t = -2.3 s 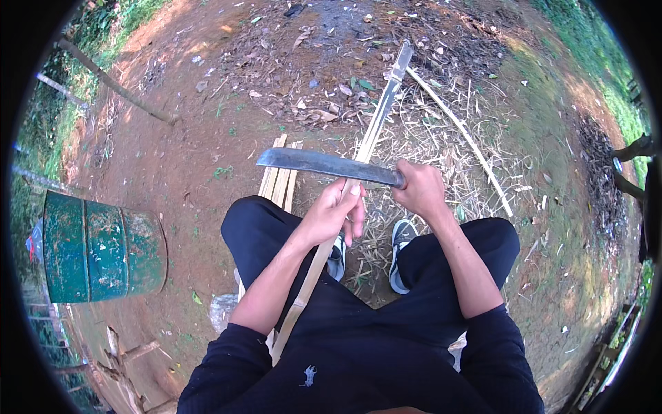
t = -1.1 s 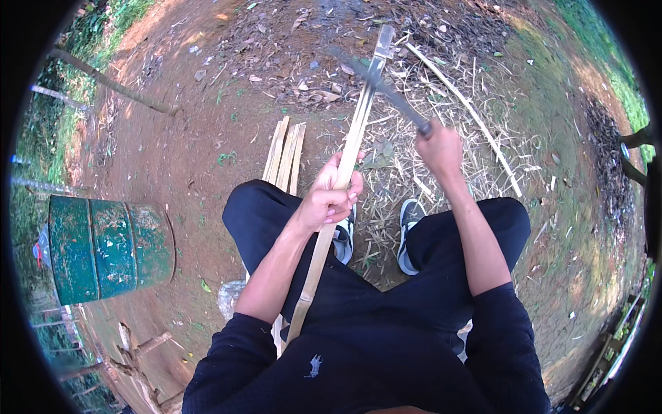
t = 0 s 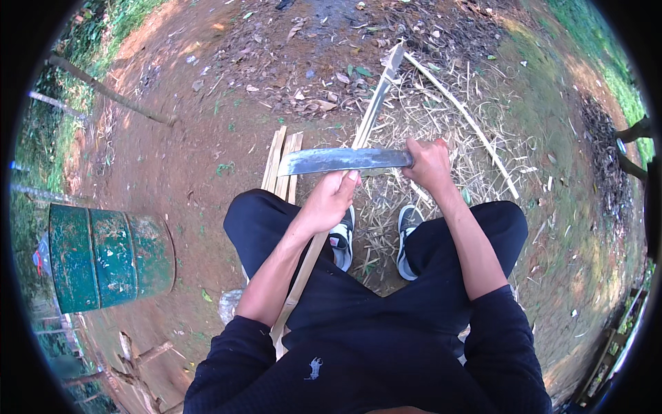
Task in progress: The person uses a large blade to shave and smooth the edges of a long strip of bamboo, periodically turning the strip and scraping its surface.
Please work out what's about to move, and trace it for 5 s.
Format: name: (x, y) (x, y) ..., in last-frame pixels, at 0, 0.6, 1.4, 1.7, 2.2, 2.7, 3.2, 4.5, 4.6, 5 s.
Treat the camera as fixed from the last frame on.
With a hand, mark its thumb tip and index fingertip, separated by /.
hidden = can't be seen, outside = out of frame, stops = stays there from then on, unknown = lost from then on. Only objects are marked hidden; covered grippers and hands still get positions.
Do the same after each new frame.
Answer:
large steel machete with a reddish handle: (357, 158) (434, 115) (389, 96) (367, 109) (449, 77) (317, 175) (420, 83) (329, 167) (330, 176) (342, 152)
long flat bamboo strip: (339, 197) (338, 195) (340, 202) (344, 198) (336, 199) (346, 200) (350, 206) (349, 193) stops
left hand: (354, 173)/(357, 188) (350, 169)/(360, 177) (359, 176)/(364, 182) (359, 177)/(368, 182) (344, 168)/(359, 176) (349, 174)/(349, 207) (348, 171)/(369, 189) (363, 208)/(362, 187) (363, 212)/(363, 191) (363, 220)/(361, 194)
right hand: (406, 162)/(410, 153) (429, 132)/(433, 136) (430, 128)/(433, 127) (422, 137)/(425, 137) (444, 125)/(446, 136) (383, 182)/(387, 173) (435, 129)/(437, 134) (396, 167)/(400, 164) (395, 161)/(400, 160) (410, 141)/(414, 142)

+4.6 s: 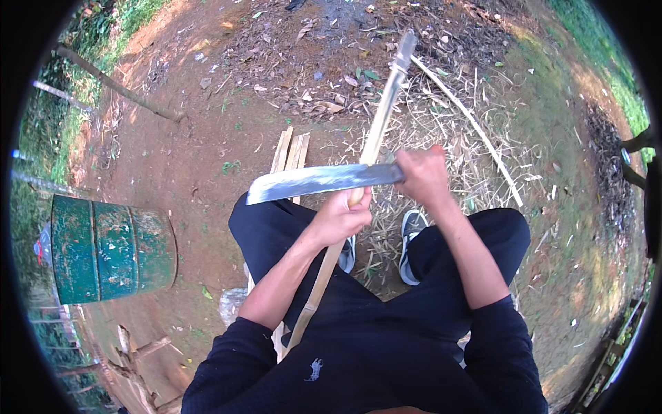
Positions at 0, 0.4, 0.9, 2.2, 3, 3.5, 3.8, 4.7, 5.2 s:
large steel machete with a reddish handle: (336, 178) (349, 155) (347, 165) (353, 135) (367, 148) (394, 102) (422, 84) (452, 83) (347, 162)
long flat bamboo strip: (357, 195) (356, 199) (354, 199) (354, 197) (355, 206) (351, 206) (356, 207) (344, 200) (346, 212)
left hand: (369, 215)/(369, 194) (368, 223)/(367, 197) (379, 204)/(366, 197) (366, 184)/(365, 196) (369, 190)/(366, 201) (365, 192)/(363, 203) (369, 195)/(367, 207) (344, 151)/(368, 162) (364, 172)/(376, 185)
right hand: (401, 165)/(406, 165) (416, 146)/(420, 146) (407, 170)/(413, 166) (414, 149)/(417, 150) (424, 143)/(426, 145) (435, 137)/(437, 140) (446, 131)/(448, 134) (445, 139)/(451, 151) (411, 173)/(415, 166)

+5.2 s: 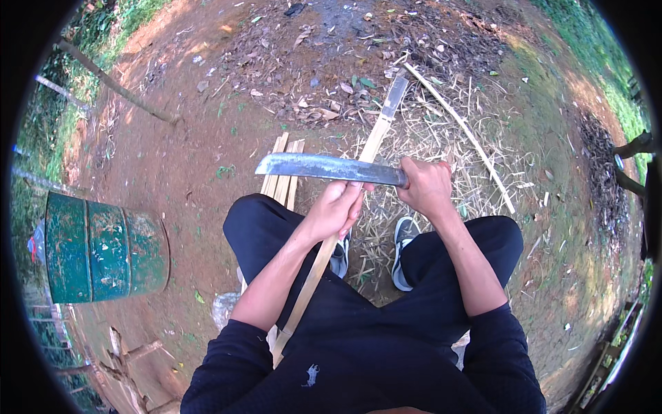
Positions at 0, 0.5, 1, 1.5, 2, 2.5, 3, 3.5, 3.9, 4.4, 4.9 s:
large steel machete with a reddish handle: (341, 169) (348, 171) (420, 92) (391, 112) (344, 155) (342, 156) (360, 145) (424, 96) (346, 154) (342, 167) (338, 167)
long flat bamboo strip: (339, 218) (337, 222) (337, 224) (342, 216) (341, 224) (333, 223) (337, 228) (335, 223) (341, 228) (341, 233) (346, 237)
left hand: (358, 179)/(369, 192) (356, 178)/(362, 198) (355, 189)/(360, 205) (363, 171)/(376, 171) (370, 189)/(372, 194) (362, 181)/(368, 186) (363, 193)/(368, 197) (361, 170)/(374, 170) (364, 170)/(379, 181) (368, 180)/(374, 197) (375, 186)/(386, 197)
right hand: (404, 180)/(408, 173) (405, 168)/(409, 166) (441, 141)/(441, 144) (426, 151)/(435, 159) (403, 171)/(408, 168) (401, 171)/(404, 170) (415, 156)/(419, 158) (432, 144)/(436, 154) (408, 173)/(414, 172) (404, 182)/(409, 173) (403, 180)/(409, 174)

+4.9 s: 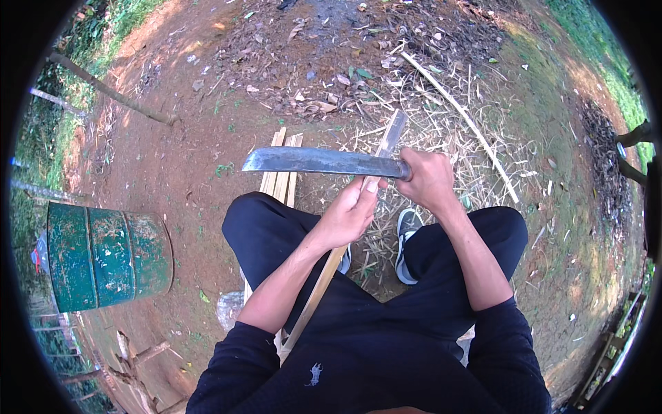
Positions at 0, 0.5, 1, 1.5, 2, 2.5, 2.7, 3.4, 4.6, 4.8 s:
large steel machete with a reddish handle: (336, 161) (336, 161) (334, 168) (489, 86) (334, 145) (328, 154) (345, 151) (453, 98) (374, 137) (371, 135)
long flat bamboo strip: (345, 234) (345, 233) (342, 234) (324, 235) (337, 224) (338, 226) (332, 229) (316, 226) (329, 227) (334, 225)
left hand: (374, 180)/(387, 191) (373, 180)/(384, 194) (371, 182)/(377, 197) (353, 180)/(358, 188) (360, 169)/(371, 185) (365, 175)/(369, 190) (364, 177)/(366, 189) (339, 161)/(348, 173) (349, 165)/(364, 175) (348, 167)/(363, 176)
right hand: (404, 173)/(409, 167) (404, 175)/(408, 167) (400, 177)/(406, 170) (479, 125)/(475, 133) (398, 164)/(403, 161) (393, 168)/(396, 162) (397, 160)/(401, 156) (448, 115)/(451, 124) (381, 168)/(376, 183) (383, 163)/(378, 180)

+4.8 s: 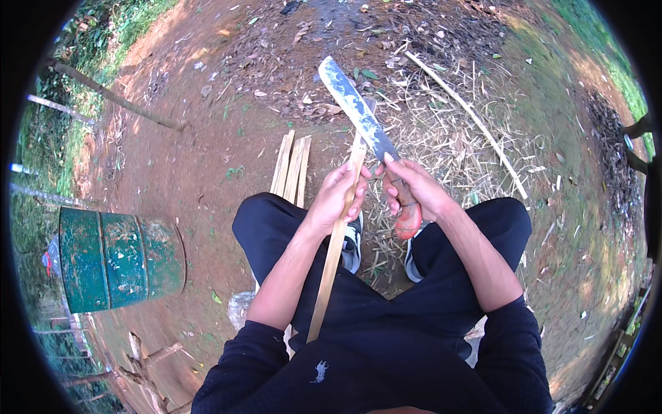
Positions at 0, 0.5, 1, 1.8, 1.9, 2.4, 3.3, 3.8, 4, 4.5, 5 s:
large steel machete with a reddish handle: (373, 135) (377, 139) (369, 145) (369, 148) (368, 149) (369, 148) (380, 148) (376, 154) (376, 154) (377, 154) (362, 134)
long flat bamboo strip: (340, 223) (339, 226) (328, 228) (327, 227) (327, 227) (327, 227) (332, 228) (330, 228) (330, 228) (332, 228) (336, 219)
left hand: (352, 166)/(367, 174) (352, 167)/(368, 176) (336, 159)/(355, 168) unknown
right hand: (386, 161)/(382, 178) (382, 176)/(382, 178) (428, 137)/(366, 170) (444, 137)/(378, 140) (444, 137)/(379, 141) (443, 137)/(376, 142) (395, 165)/(378, 167) (414, 156)/(369, 172) (415, 153)/(369, 172) (395, 171)/(370, 181) (402, 169)/(416, 170)

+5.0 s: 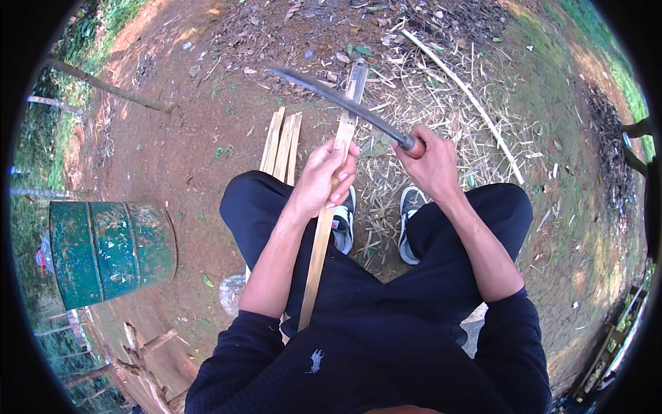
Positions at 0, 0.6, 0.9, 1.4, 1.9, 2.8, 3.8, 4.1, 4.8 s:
large steel machete with a reddish handle: (357, 109) (416, 120) (427, 118) (417, 121) (417, 118) (331, 129) (336, 151) (378, 102) (325, 129)
long flat bamboo strip: (329, 199) (321, 205) (326, 201) (329, 201) (331, 203) (344, 209) (345, 210) (330, 187) (342, 203)
left hand: (342, 144)/(357, 153) (356, 164)/(351, 154) (369, 164)/(358, 156) (368, 168)/(359, 161) (348, 146)/(362, 156) (363, 152)/(374, 172) (369, 155)/(377, 177) (343, 122)/(353, 136) (361, 145)/(372, 166)
right hand: (400, 146)/(414, 148) (404, 135)/(415, 151) (416, 131)/(423, 151) (407, 142)/(414, 163) (402, 143)/(411, 163) (391, 149)/(403, 146) (404, 146)/(408, 139) (428, 120)/(433, 125) (396, 138)/(399, 134)

